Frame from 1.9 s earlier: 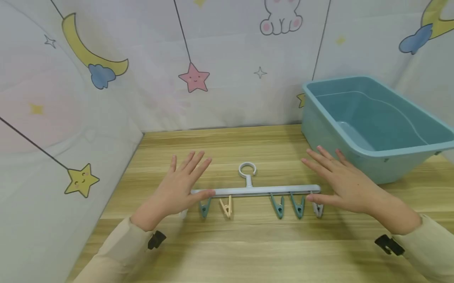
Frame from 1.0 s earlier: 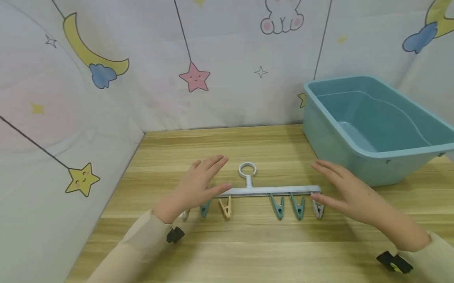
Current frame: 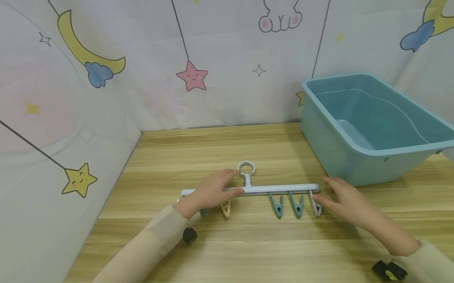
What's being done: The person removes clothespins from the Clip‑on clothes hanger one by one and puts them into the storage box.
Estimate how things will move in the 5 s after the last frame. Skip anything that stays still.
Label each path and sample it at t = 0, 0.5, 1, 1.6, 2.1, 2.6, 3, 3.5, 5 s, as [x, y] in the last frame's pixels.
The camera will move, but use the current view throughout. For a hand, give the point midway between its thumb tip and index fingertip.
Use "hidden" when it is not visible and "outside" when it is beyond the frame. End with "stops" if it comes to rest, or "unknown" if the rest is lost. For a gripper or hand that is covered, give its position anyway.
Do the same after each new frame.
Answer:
pale blue clip hanger: [248, 190] [248, 190] [249, 190] [248, 189] [249, 189] [247, 185] [245, 185] [241, 178] [217, 153]
gray clothespin: [316, 206] [316, 206] [316, 205] [316, 206] [317, 205] [316, 201] [316, 196] [317, 187] [297, 162]
teal clothespin: [297, 206] [297, 206] [297, 206] [297, 206] [297, 206] [296, 201] [293, 198] [289, 190] [266, 159]
teal clothespin: [277, 206] [277, 206] [277, 206] [277, 206] [277, 206] [275, 201] [273, 201] [265, 192] [242, 163]
left hand: [239, 179] [240, 183] [241, 188] [240, 190] [241, 191] [239, 188] [239, 189] [233, 182] [209, 158]
right hand: [310, 186] [311, 191] [309, 197] [305, 201] [305, 199] [305, 196] [305, 190] [306, 180] [289, 156]

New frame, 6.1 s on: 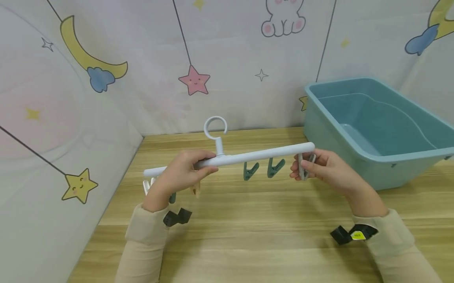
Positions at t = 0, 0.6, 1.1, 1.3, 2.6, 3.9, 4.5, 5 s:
pale blue clip hanger: [222, 160] [223, 160] [224, 159] [223, 159] [237, 159] [228, 154] stops
gray clothespin: [304, 167] [307, 168] [310, 164] [311, 163] [316, 154] [362, 123] [369, 131] [366, 134]
teal clothespin: [275, 167] [276, 168] [278, 165] [277, 165] [296, 163] [282, 151] stops
teal clothespin: [250, 171] [251, 171] [253, 169] [252, 169] [273, 169] [258, 161] stops
left hand: [214, 164] [215, 164] [216, 164] [216, 163] [231, 163] [223, 159] stops
right hand: [292, 164] [293, 164] [295, 159] [296, 158] [303, 145] [346, 123] [355, 127] [352, 133]

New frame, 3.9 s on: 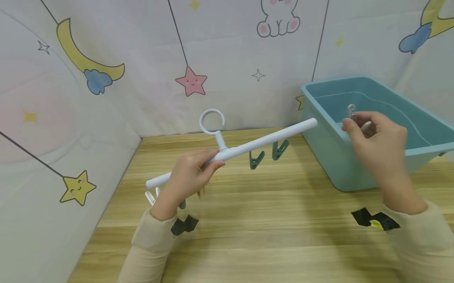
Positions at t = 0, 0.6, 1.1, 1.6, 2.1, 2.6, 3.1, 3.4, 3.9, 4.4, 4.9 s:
gray clothespin: [356, 121] [363, 129] [361, 132] [359, 133] hidden hidden hidden hidden hidden hidden hidden
teal clothespin: [279, 150] [277, 150] [277, 151] [277, 153] [277, 152] [277, 153] [277, 153] [277, 153] [279, 154] [282, 157] [284, 160]
right hand: [341, 121] [350, 125] [348, 132] [346, 134] [344, 134] [345, 126] [319, 138] [303, 144] [287, 146] [279, 151] [273, 155]

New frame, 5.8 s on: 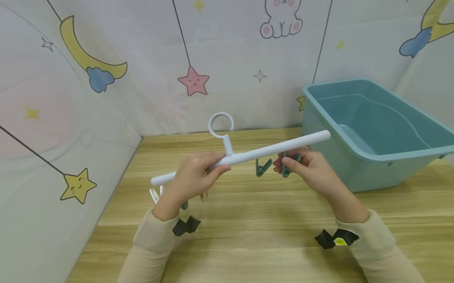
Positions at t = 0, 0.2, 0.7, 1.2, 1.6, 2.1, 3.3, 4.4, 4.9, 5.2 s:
pale blue clip hanger: [231, 159] [232, 159] [231, 159] [231, 159] [232, 158] [234, 158] [233, 163] [235, 171] [235, 167] [234, 163]
teal clothespin: [289, 165] [290, 166] [292, 166] [293, 166] [297, 158] [298, 156] [300, 173] [303, 195] [304, 187] [304, 186]
teal clothespin: [262, 168] [263, 169] [263, 168] [262, 169] [262, 165] [264, 165] [267, 175] [269, 192] [269, 184] [270, 179]
left hand: [226, 163] [226, 165] [227, 164] [227, 164] [227, 163] [230, 163] [227, 167] [226, 174] [229, 170] [228, 167]
right hand: [276, 159] [277, 159] [277, 159] [277, 159] [279, 156] [285, 151] [287, 169] [298, 194] [297, 180] [297, 180]

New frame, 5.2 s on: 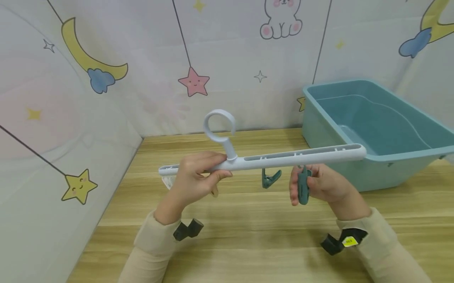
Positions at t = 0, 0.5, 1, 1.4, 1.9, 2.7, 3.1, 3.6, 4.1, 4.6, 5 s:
pale blue clip hanger: [234, 164] [227, 158] [228, 157] [228, 157] [229, 157] [229, 158] [229, 157] [229, 157] [232, 158] stops
teal clothespin: [304, 186] [321, 160] [362, 127] [369, 127] [361, 136] hidden hidden hidden hidden hidden hidden
teal clothespin: [270, 179] [263, 171] [262, 170] [262, 170] [262, 170] [262, 171] [262, 170] [263, 169] [266, 171] stops
right hand: [297, 180] [307, 152] [343, 120] [354, 117] [350, 126] [339, 130] [321, 142] [289, 152] [272, 159] [264, 164] [256, 167]

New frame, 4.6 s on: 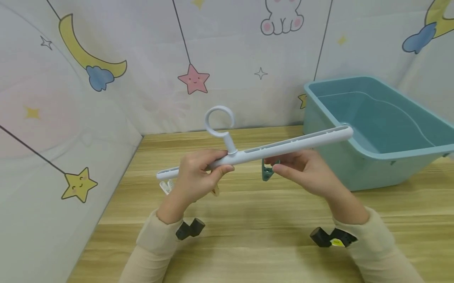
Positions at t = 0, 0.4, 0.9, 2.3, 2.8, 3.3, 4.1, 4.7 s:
pale blue clip hanger: [235, 158] [235, 158] [235, 157] [243, 172] [251, 180] [249, 182] [234, 163] [232, 161]
teal clothespin: [268, 171] [268, 170] [267, 170] [276, 192] [281, 201] [281, 202] [287, 184] [341, 132]
left hand: [228, 163] [228, 163] [228, 163] [236, 175] [241, 183] [240, 184] [228, 168] [225, 167]
right hand: [265, 162] [257, 165] [255, 163] [271, 187] [277, 198] [276, 195] [281, 181] [330, 135]

